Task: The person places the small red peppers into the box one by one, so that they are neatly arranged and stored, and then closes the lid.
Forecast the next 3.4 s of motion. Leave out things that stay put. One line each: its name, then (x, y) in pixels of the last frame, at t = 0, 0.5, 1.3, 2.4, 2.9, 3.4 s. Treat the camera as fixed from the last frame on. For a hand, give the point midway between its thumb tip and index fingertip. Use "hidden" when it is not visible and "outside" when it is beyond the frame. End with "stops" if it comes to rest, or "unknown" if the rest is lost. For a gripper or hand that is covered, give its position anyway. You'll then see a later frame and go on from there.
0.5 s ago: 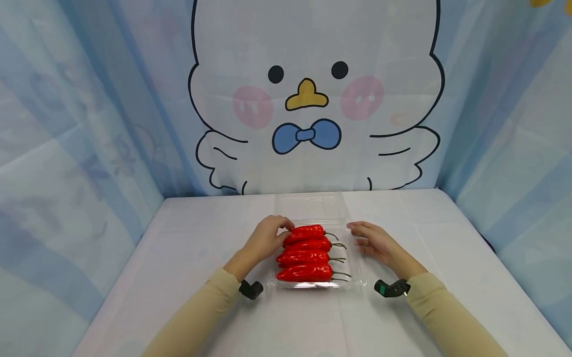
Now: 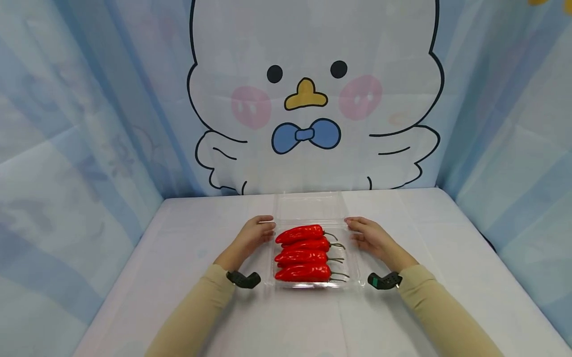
clear plastic clamshell box: (311, 254) (311, 254) (311, 254) (311, 258) (309, 235) (307, 230)
small red pepper: (303, 233) (303, 233) (303, 233) (303, 233) (301, 215) (297, 211)
left hand: (276, 220) (277, 220) (273, 224) (267, 285) (273, 257) (272, 255)
right hand: (346, 220) (347, 217) (351, 224) (363, 291) (355, 261) (351, 253)

